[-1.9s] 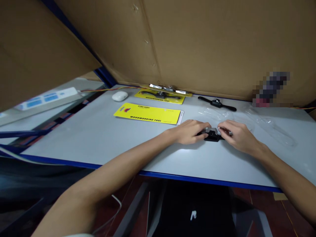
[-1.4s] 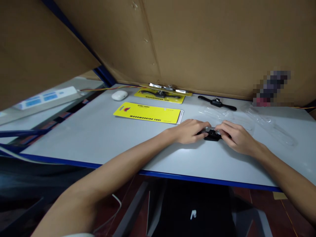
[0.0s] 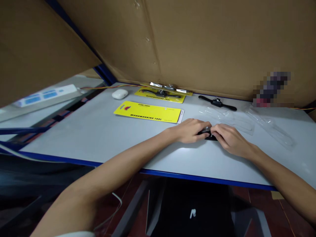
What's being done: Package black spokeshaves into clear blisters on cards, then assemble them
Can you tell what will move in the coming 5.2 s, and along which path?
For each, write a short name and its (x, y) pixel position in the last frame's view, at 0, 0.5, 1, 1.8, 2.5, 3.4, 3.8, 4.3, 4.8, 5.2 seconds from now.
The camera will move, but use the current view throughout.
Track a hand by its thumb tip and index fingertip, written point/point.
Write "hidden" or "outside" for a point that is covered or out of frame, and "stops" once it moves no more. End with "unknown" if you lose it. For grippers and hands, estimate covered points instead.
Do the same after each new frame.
right hand: (214, 134)/(211, 136) (214, 133)/(214, 136) (213, 134)/(215, 138) (214, 134)/(209, 134) (213, 133)/(211, 135) (213, 132)/(218, 136) (215, 136)/(216, 139) (215, 134)/(216, 135) (216, 137)/(214, 140) (218, 136)/(211, 135)

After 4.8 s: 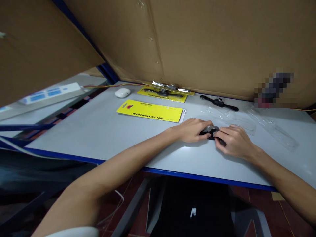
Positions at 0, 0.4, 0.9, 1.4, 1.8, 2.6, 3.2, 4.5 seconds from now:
right hand: (217, 137)/(216, 139) (219, 136)/(212, 135) (215, 134)/(215, 133) (216, 132)/(219, 137) (216, 134)/(216, 138) (218, 136)/(213, 137) (218, 138)/(215, 139) (219, 134)/(217, 129)

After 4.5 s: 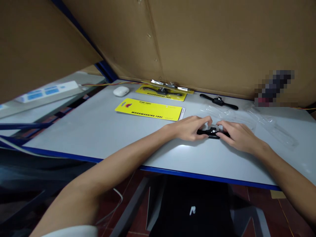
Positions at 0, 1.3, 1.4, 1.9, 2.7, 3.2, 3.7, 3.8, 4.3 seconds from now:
right hand: (219, 133)/(216, 128) (218, 131)/(216, 127) (216, 131)/(216, 130) (214, 130)/(216, 133) (212, 129)/(213, 133) (214, 129)/(215, 137) (215, 129)/(220, 139) (214, 128)/(219, 139) (234, 114)/(236, 117)

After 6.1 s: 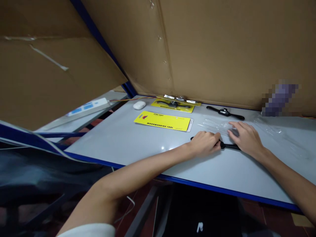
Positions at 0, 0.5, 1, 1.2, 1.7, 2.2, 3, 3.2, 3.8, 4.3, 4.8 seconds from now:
black spokeshave: (221, 145) (221, 145) (220, 145) (218, 144) (218, 144) (218, 143) (221, 137) (221, 138) (222, 128) (222, 130) (219, 132)
clear plastic blister: (223, 128) (222, 128) (222, 127) (221, 126) (218, 138) (218, 141) (221, 137) (221, 137) (220, 131) (219, 136) (218, 136)
left hand: (217, 142)/(214, 140) (218, 142)/(214, 140) (217, 143)/(212, 141) (213, 137)/(212, 137) (209, 132)/(207, 131) (206, 146)/(212, 136) (201, 138)/(213, 132) (202, 134)/(210, 131) (207, 126)/(203, 121) (205, 124)/(204, 126) (203, 127)/(201, 128)
right hand: (230, 130)/(228, 125) (229, 130)/(228, 124) (231, 130)/(227, 124) (232, 130)/(228, 124) (226, 142)/(219, 135) (228, 148)/(220, 134) (239, 143)/(222, 130) (239, 144)/(223, 131) (233, 132)/(234, 129) (233, 133)/(236, 133) (230, 134)/(235, 135)

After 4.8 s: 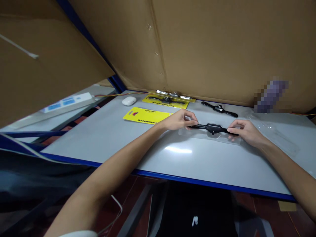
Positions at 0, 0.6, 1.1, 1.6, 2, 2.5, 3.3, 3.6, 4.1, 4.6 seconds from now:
black spokeshave: (214, 128) (217, 126) (217, 126) (216, 126) (216, 126) (216, 127) (215, 130) (219, 125) stops
clear plastic blister: (212, 133) (216, 129) (216, 129) (215, 128) (215, 130) (215, 130) (214, 133) (219, 129) stops
yellow backing card with white reverse: (153, 117) (153, 117) (154, 119) (154, 118) (153, 119) (147, 115) (158, 114) (182, 120) (183, 121) (168, 115)
left hand: (198, 123)/(196, 125) (183, 110)/(179, 115) (183, 107)/(179, 112) (185, 108)/(180, 113) (184, 105)/(180, 112) (179, 96)/(174, 104) (190, 103)/(183, 111) (207, 124)/(201, 128) (194, 116)/(193, 114) (185, 109)/(179, 112)
right hand: (225, 130)/(230, 131) (227, 126)/(229, 126) (227, 125)/(229, 127) (226, 127)/(229, 127) (226, 126)/(228, 127) (227, 126)/(228, 128) (226, 128)/(227, 129) (229, 123)/(232, 125) stops

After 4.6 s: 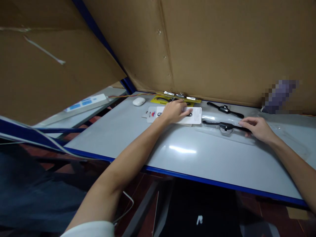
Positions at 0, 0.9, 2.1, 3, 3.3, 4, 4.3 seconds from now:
black spokeshave: (226, 126) (226, 126) (220, 130) (220, 132) (221, 133) (225, 136) (232, 141)
clear plastic blister: (226, 130) (226, 130) (220, 134) (220, 135) (220, 136) (223, 138) (219, 139)
yellow backing card with white reverse: (175, 115) (172, 118) (186, 124) (189, 125) (190, 126) (192, 129) (197, 131)
left hand: (191, 110)/(185, 112) (191, 116)/(182, 121) (209, 125)/(201, 121) (213, 131)/(203, 123) (214, 134)/(204, 124) (218, 139)/(205, 127) (224, 142)/(213, 129)
right hand: (237, 122)/(239, 126) (238, 120)/(239, 125) (232, 127)/(234, 131) (229, 130)/(230, 134) (228, 130)/(228, 135) (223, 133)/(224, 139) (220, 137)/(220, 139)

